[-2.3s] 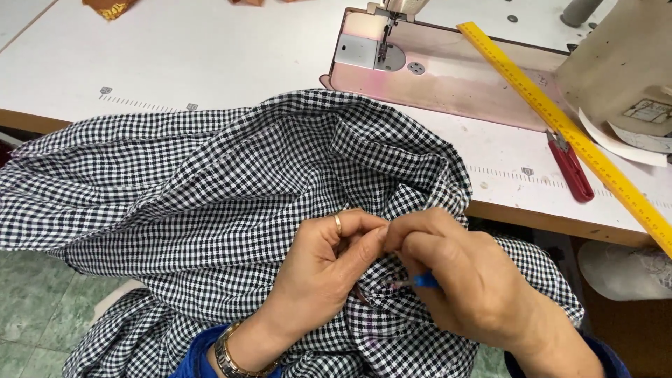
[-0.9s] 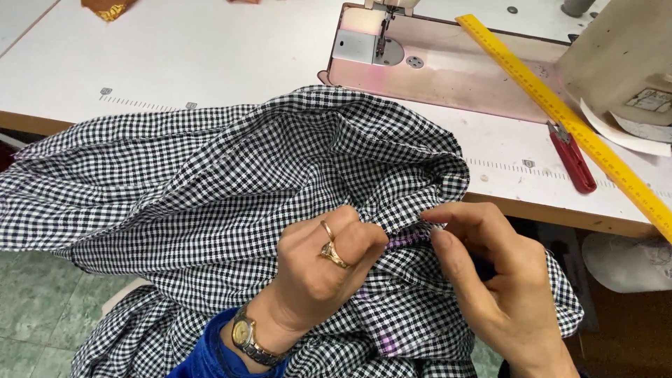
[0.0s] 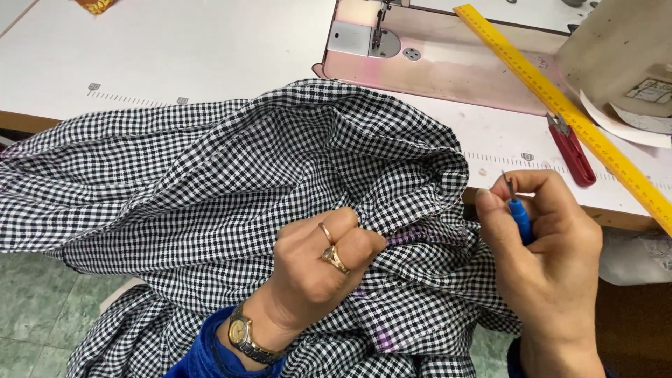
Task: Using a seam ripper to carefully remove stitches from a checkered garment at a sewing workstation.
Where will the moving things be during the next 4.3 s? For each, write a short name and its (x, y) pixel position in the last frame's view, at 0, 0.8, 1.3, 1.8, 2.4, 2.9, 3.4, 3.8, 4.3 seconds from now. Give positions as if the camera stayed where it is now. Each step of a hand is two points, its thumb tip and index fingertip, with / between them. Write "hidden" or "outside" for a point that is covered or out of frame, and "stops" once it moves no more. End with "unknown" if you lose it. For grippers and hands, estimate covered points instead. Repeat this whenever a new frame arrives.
blue seam ripper: (519, 213) (505, 223) (550, 163) (487, 194) (480, 222) (472, 224) (471, 223) (473, 225) (468, 222)
left hand: (374, 216)/(358, 258) (379, 219)/(357, 260) (377, 222)/(350, 257) (400, 225)/(402, 215) (387, 210)/(402, 201) stops
right hand: (486, 195)/(495, 206) (445, 230)/(454, 223) (519, 148)/(531, 156) (442, 195)/(440, 203) (442, 211)/(414, 184) (428, 214)/(406, 186) (427, 210)/(407, 185) stops

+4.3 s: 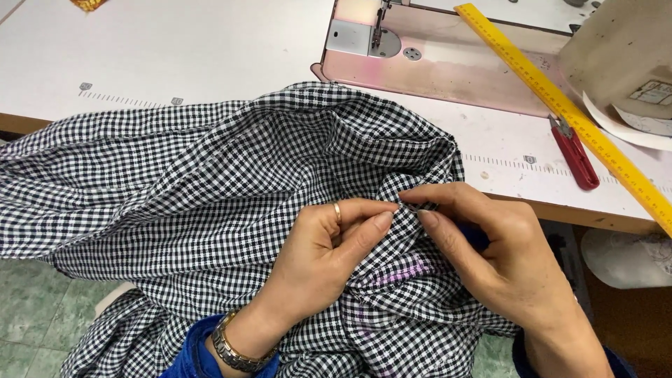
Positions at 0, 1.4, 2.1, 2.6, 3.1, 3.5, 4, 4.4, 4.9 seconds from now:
blue seam ripper: (470, 232) (487, 211) (550, 131) (482, 222) (519, 222) (513, 219) (495, 257) (480, 272) (468, 276)
black-and-white checkered garment: (270, 213) (262, 217) (263, 221) (262, 225) (265, 226) (265, 224) (267, 226) (266, 231) (264, 232)
left hand: (388, 222)/(403, 213) (388, 223)/(403, 217) (380, 221)/(395, 214) (408, 249)/(393, 221) (397, 262)/(393, 247) (391, 256)/(407, 224) (406, 262)/(394, 240) (410, 270)/(406, 235) (409, 254)/(410, 255)
right hand: (426, 218)/(406, 195) (447, 206)/(441, 190) (528, 121)/(537, 115) (433, 233)/(420, 196) (470, 222)/(470, 209) (466, 218)/(466, 206) (452, 236)/(452, 233) (432, 260)/(431, 237) (417, 263)/(422, 258)

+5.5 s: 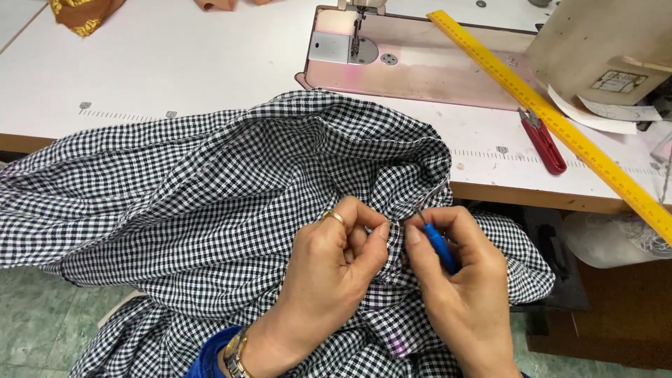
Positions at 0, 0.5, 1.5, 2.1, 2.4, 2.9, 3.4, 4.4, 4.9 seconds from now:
blue seam ripper: (437, 243) (444, 297) (440, 298) (440, 300) (438, 298) (436, 295) (438, 281) (443, 257) (446, 289)
left hand: (389, 229)/(384, 238) (391, 227)/(386, 236) (390, 227)/(385, 236) (389, 228)/(386, 236) (390, 229)/(388, 236) (390, 228)/(387, 236) (389, 229)/(388, 235) (395, 228)/(395, 231) (396, 229)/(396, 229)
right hand: (411, 233)/(413, 231) (414, 258)/(412, 228) (414, 256)/(410, 228) (414, 258)/(413, 228) (411, 257)/(411, 228) (413, 254)/(411, 228) (437, 250)/(433, 231) (414, 242)/(417, 249) (419, 255)/(424, 233)

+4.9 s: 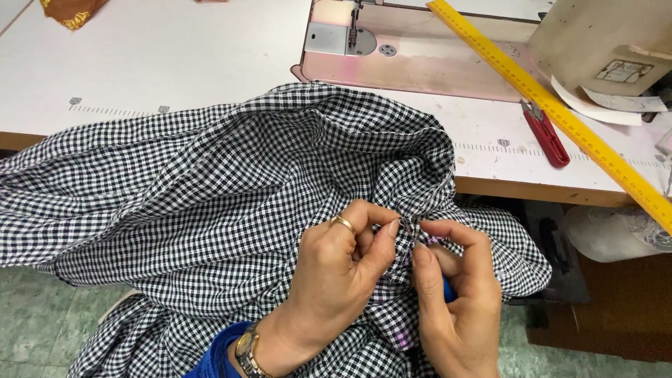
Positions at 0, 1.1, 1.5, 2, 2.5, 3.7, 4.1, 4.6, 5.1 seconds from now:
blue seam ripper: (447, 287) (451, 288) (451, 286) (451, 257) (443, 262) (452, 284) (455, 293) (449, 286) (445, 282)
right hand: (419, 252)/(424, 230) (424, 254)/(426, 236) (426, 250)/(428, 235) (455, 259)/(449, 246) (414, 244)/(423, 243) (429, 250)/(431, 243) (433, 256)/(430, 250) (425, 252)/(425, 252) (421, 251)/(424, 250)

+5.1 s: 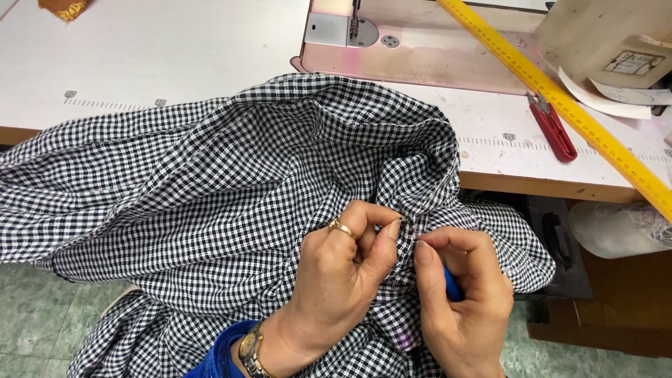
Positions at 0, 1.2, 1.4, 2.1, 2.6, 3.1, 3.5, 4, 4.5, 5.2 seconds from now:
blue seam ripper: (449, 280) (455, 269) (455, 267) (451, 257) (458, 288) (462, 292) (458, 287) (460, 284) (462, 284) (463, 292)
left hand: (395, 228)/(395, 226) (396, 228)/(396, 225) (396, 229)/(396, 226) (403, 225)/(407, 216) (400, 226)/(401, 219) stops
right hand: (424, 248)/(428, 247) (441, 268)/(438, 259) (427, 245)/(441, 238) (427, 238)/(434, 247) (435, 252)/(432, 245) (440, 253)/(436, 249) (433, 251)/(432, 250) (436, 246)/(436, 243) (439, 246)/(444, 236) (440, 254)/(439, 248)

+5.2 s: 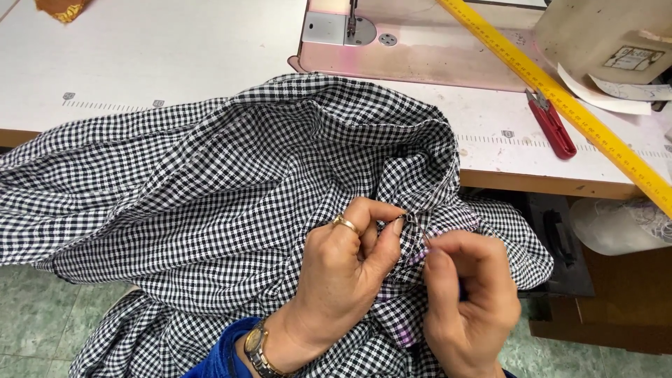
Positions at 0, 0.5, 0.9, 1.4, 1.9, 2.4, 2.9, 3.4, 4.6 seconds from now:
blue seam ripper: (462, 290) (451, 252) (458, 285) (455, 281) (452, 281) (459, 278) (449, 274) (450, 308) (449, 277)
right hand: (439, 252)/(437, 246) (423, 235)/(429, 242) (437, 250)/(435, 238) (432, 246)/(437, 240) (429, 247)/(432, 246) (437, 243)/(437, 237) (426, 242)/(429, 243) (450, 312)/(442, 290) (426, 245)/(427, 238)

